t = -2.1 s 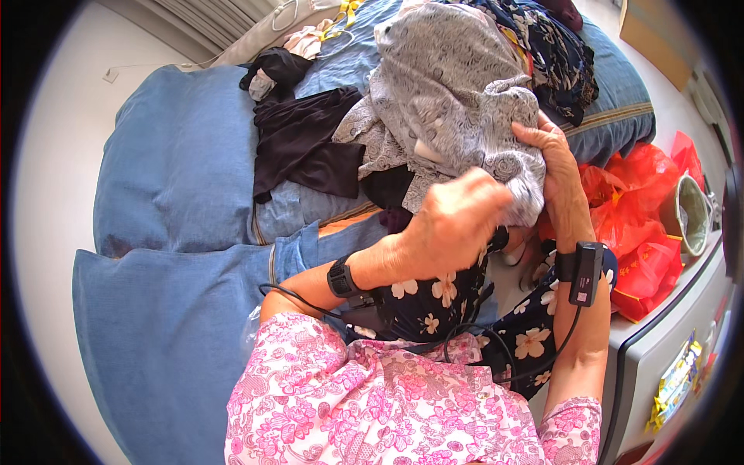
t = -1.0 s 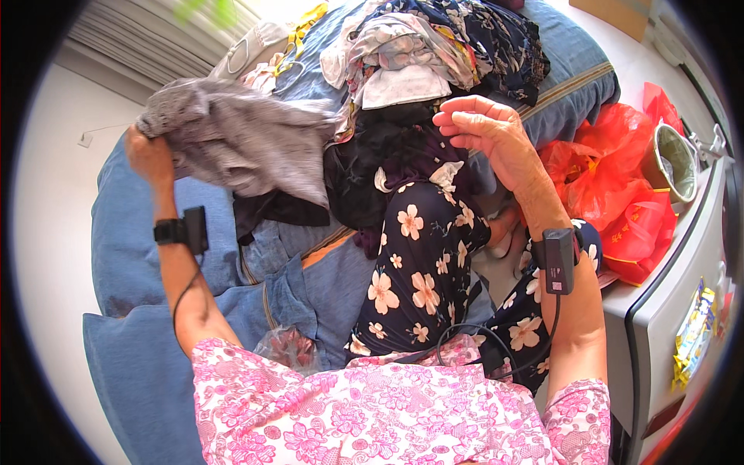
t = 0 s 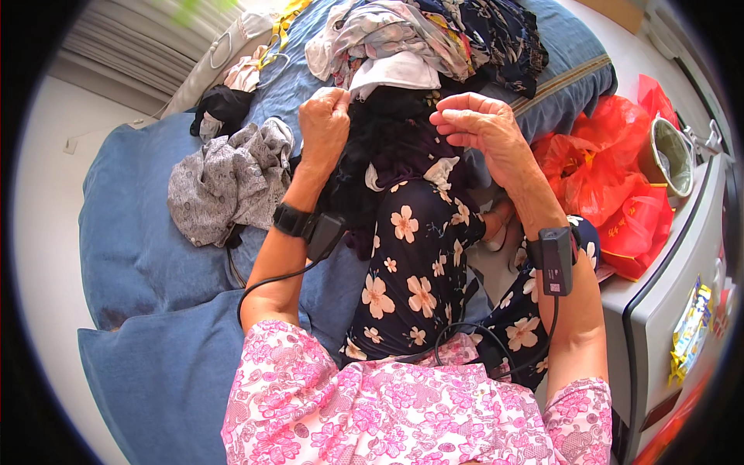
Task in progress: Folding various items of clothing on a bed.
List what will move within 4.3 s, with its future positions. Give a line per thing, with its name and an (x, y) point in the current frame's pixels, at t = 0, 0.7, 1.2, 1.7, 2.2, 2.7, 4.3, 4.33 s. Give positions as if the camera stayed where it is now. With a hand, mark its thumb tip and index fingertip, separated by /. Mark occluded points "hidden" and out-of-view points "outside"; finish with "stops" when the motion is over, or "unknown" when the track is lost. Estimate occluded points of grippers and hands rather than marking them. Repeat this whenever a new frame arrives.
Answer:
pale multicolored floral garment: (393, 35) (414, 34) (405, 156) (374, 171) (228, 179) (238, 184) stops
black sheer patterned garment: (363, 157) (363, 157) (363, 157) (363, 157) (363, 157) (358, 156) (245, 271) (244, 271)
left hand: (347, 96)/(345, 95) (362, 50)/(359, 45) (390, 167)/(373, 140) (351, 158)/(343, 134) (191, 149)/(173, 142) (340, 156)/(333, 153) (149, 328)/(121, 290) (146, 329)/(119, 291)
right hand: (450, 111)/(441, 107) (448, 112)/(448, 94) (429, 130)/(415, 130) (421, 139)/(408, 121) (469, 104)/(460, 96) (457, 110)/(446, 104) (402, 186)/(403, 90) (402, 192)/(395, 100)

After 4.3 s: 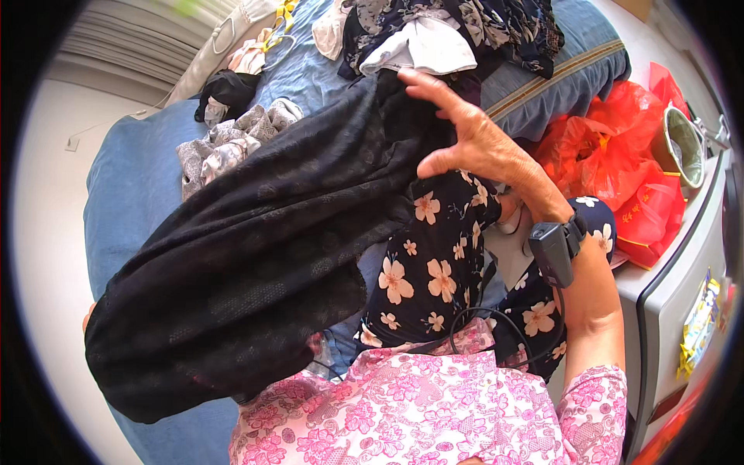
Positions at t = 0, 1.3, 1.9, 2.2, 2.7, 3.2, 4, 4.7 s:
black sheer patterned garment: (256, 256) (340, 172) (215, 195) stops
purple garment with white pockets: (437, 129) (437, 129) (437, 129) (437, 129) (437, 129) (415, 130) (396, 152) (296, 138)
left hand: (153, 323)/(123, 286) (305, 160)/(290, 145) (228, 125)/(212, 111) (346, 134)/(331, 123) (374, 127)/(360, 119) (376, 140)/(368, 135) (332, 179)/(313, 129) (205, 132)/(183, 120)
right hand: (422, 168)/(413, 72) (431, 132)/(411, 125) (483, 72)/(468, 71) (476, 75)/(464, 73) (472, 81)/(462, 80) (468, 82)/(459, 79) (426, 139)/(407, 130) (448, 112)/(437, 85)

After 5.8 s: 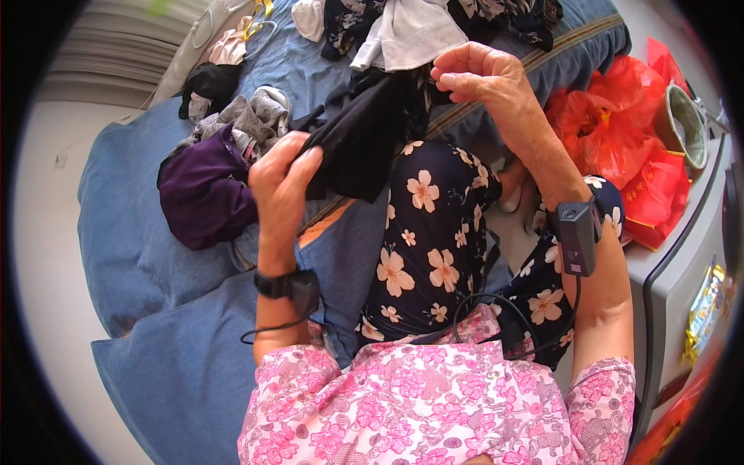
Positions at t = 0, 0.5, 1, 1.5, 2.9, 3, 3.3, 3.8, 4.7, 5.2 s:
black textured trousers: (360, 134) (320, 254) (366, 224) stops
navy floral garment: (351, 21) (351, 21) (351, 21) (417, 1) (215, 110) (198, 115) (168, 149) (178, 169) stops
white trousers: (407, 35) (407, 35) (388, 76) (393, 70) (391, 36) (391, 36) (391, 36) (372, 28) (381, 71) (395, 77)
left hand: (313, 152)/(312, 152) (231, 379)/(210, 376) (306, 212)/(298, 196) (374, 4)/outside (157, 137)/(148, 117) (133, 144)/(125, 127) (143, 150)/(127, 149) (413, 35)/(398, 28) (434, 235)/(433, 226) (380, 145)/(368, 83)
right hand: (444, 80)/(435, 67) (417, 122)/(398, 62) (436, 125)/(413, 108) (453, 86)/(441, 82) (442, 76)/(431, 51) (447, 74)/(436, 54) (442, 69)/(433, 53) (450, 66)/(443, 50) (420, 97)/(406, 65) (427, 142)/(396, 107)

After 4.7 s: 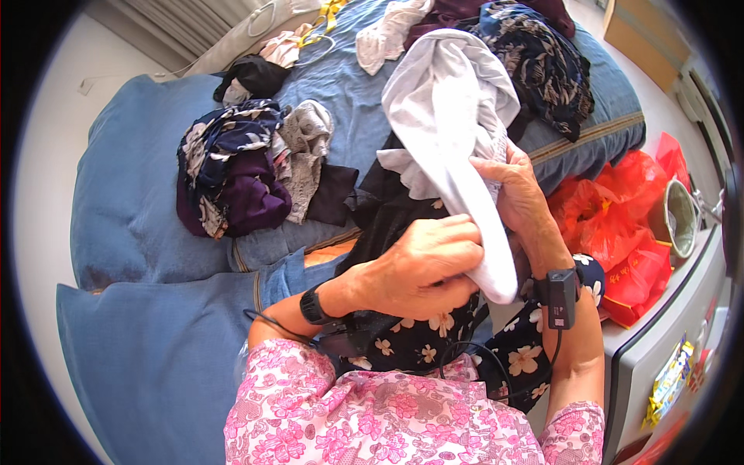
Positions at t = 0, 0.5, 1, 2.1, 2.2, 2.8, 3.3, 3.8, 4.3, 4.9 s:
black textured trousers: (384, 215) (384, 215) (384, 215) (456, 165) (462, 161) (459, 179) (414, 169) (285, 155) (267, 112) (313, 157)
white trousers: (453, 134) (459, 140) (357, 92) (191, 141) stops
left hand: (465, 281)/(470, 274) (425, 194)/(432, 137) (202, 43)/(179, 31) (436, 130)/(438, 107) (433, 132)/(433, 106) (446, 196)/(436, 121) (362, 129)/(369, 80) (197, 34)/(191, 12) outside (282, 100)/(271, 91)
right hand: (473, 164)/(464, 130) (468, 203)/(451, 166) (521, 148)/(510, 118) (518, 140)/(528, 116) (507, 149)/(525, 116) (470, 172)/(460, 148) (483, 150)/(478, 122) (511, 137)/(507, 121) (493, 141)/(485, 128) (479, 157)/(469, 149)

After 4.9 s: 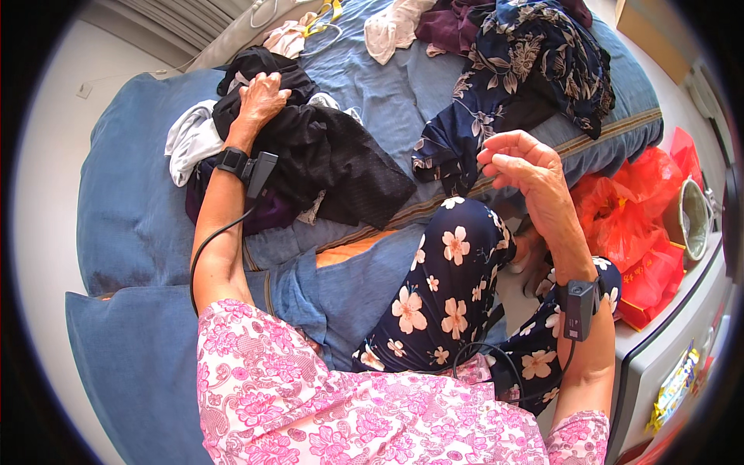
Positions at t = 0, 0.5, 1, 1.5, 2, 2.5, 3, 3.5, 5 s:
small white dotted garment: (393, 28) (393, 28) (409, 16) (432, 103) (436, 157) (389, 97) (262, 99) stops
navy leaf-print garment: (523, 76) (523, 76) (523, 76) (523, 76) (523, 76) (523, 76) (523, 76) (523, 76) (518, 173)
left hand: (285, 93)/(274, 84) (384, 56)/(368, 35) (387, 53)/(385, 49) (434, 187)/(437, 181) (452, 181)/(440, 126) (354, 95)/(352, 91) (240, 83)/(226, 86) (498, 61)/(471, 40) (514, 176)/(525, 124)
right hand: (497, 155)/(486, 145) (498, 158)/(487, 149) (500, 164)/(490, 152) (484, 141)/(461, 141) (475, 172)/(459, 141) (505, 144)/(485, 130) (485, 154)/(467, 142) (503, 142)/(491, 135) (515, 168)/(512, 131)

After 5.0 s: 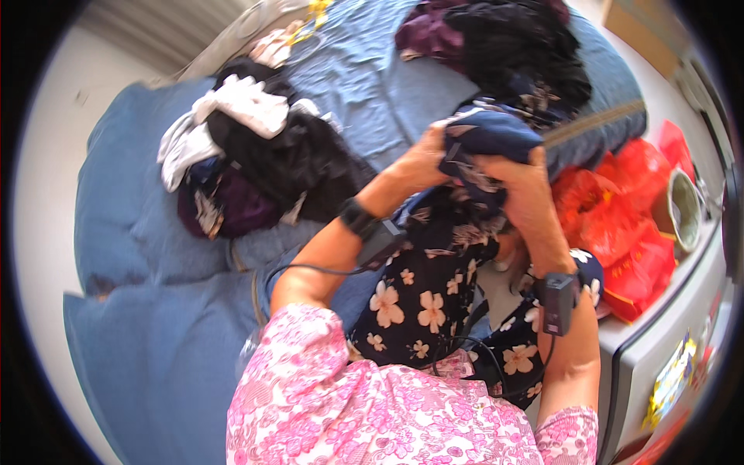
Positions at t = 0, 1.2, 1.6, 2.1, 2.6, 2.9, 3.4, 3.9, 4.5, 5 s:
navy leaf-print garment: (479, 163) (261, 240) (277, 235) stops
plain black garment: (517, 58) (517, 58) (517, 58) (517, 73) (517, 78) (515, 86) (522, 111) (488, 144) (497, 134) (240, 206)
left hand: (484, 170)/(494, 119) (213, 240)/(210, 217) (361, 146)/(356, 129) (496, 87)/(489, 75) (488, 61)/(476, 55) (488, 67)/(482, 61) (426, 142)/(424, 129) (418, 159)/(413, 123) (406, 161)/(397, 120) (160, 224)/(145, 212)
right hand: (481, 161)/(479, 126) (472, 156)/(456, 146) (465, 160)/(452, 153) (475, 155)/(463, 147) (485, 147)/(471, 140) (496, 137)/(486, 129) (520, 113)/(493, 123) (486, 140)/(497, 103) (458, 152)/(458, 122) (471, 137)/(462, 126)

